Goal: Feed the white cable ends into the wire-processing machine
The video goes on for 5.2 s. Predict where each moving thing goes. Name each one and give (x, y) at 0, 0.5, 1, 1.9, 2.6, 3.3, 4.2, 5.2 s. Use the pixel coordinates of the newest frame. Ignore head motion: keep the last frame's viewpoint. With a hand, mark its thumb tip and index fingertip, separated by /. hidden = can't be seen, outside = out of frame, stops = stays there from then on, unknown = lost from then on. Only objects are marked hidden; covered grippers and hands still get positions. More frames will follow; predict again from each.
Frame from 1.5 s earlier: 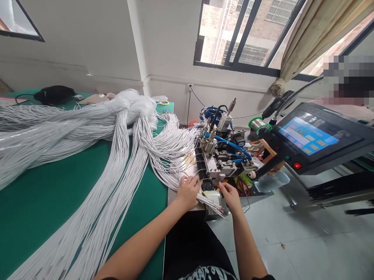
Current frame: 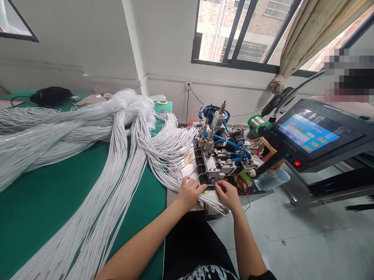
left hand: (197, 190)/(206, 186) (196, 190)/(204, 183) (199, 186)/(205, 184) (195, 188)/(204, 184) (199, 190)/(213, 182) (197, 190)/(215, 183) (199, 188)/(213, 184) (203, 186)/(213, 182)

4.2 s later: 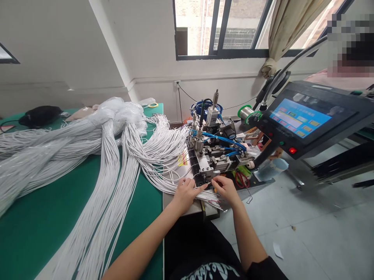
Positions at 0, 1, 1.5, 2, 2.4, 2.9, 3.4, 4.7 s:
white cable: hidden hidden (208, 190) (206, 191) (205, 187) (207, 185) (208, 186) (206, 182)
left hand: (194, 189)/(208, 184) (198, 186)/(208, 182) (189, 192)/(199, 183) (195, 195)/(203, 186) (196, 192)/(200, 188) (193, 196)/(205, 185) (193, 194)/(207, 185) (194, 195)/(205, 183)
right hand: (212, 181)/(212, 186) (210, 181)/(213, 187) (220, 188)/(219, 189) (215, 189)/(211, 187) (214, 183)/(209, 182) (212, 184)/(210, 185) (212, 185)/(209, 184) (210, 182)/(212, 186)

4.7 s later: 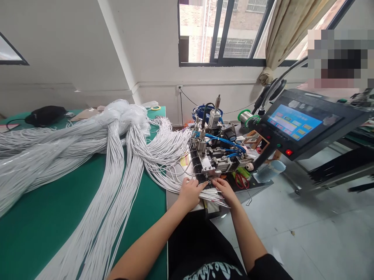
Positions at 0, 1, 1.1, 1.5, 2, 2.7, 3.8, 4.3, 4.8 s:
left hand: (197, 194)/(207, 182) (205, 196)/(209, 186) (206, 195)/(208, 187) (206, 193)/(207, 188) (200, 192)/(207, 181) (197, 193)/(204, 183) (197, 191)/(202, 184) stops
right hand: (213, 181)/(214, 185) (219, 182)/(219, 185) (218, 181)/(217, 183) (217, 181)/(215, 178) (217, 182)/(214, 180) (213, 181)/(213, 184) (217, 181)/(218, 186) (220, 187)/(219, 192) (218, 185)/(217, 186)

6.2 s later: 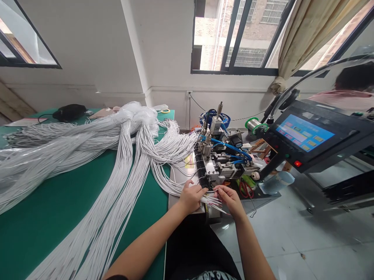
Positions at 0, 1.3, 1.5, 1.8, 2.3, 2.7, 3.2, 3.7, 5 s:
right hand: (219, 189)/(213, 190) (219, 188)/(216, 189) (219, 188)/(216, 189) (219, 188)/(216, 189) (219, 188)/(215, 189) (218, 188)/(216, 189) (217, 187)/(216, 190) (215, 186)/(217, 191) (225, 191)/(224, 198)

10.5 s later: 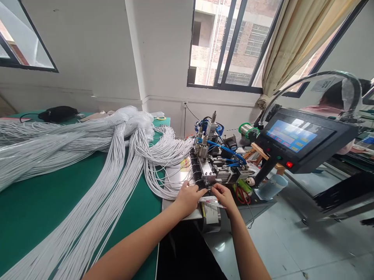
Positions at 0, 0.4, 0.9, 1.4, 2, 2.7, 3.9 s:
white cable: hidden hidden hidden (212, 204) (213, 194) (211, 190) (209, 191)
right hand: (212, 188)/(214, 193) (211, 188)/(215, 194) (216, 192)/(217, 199) (223, 208)/(223, 211) (221, 190)/(220, 195) (218, 186)/(217, 193) (213, 190)/(214, 195)

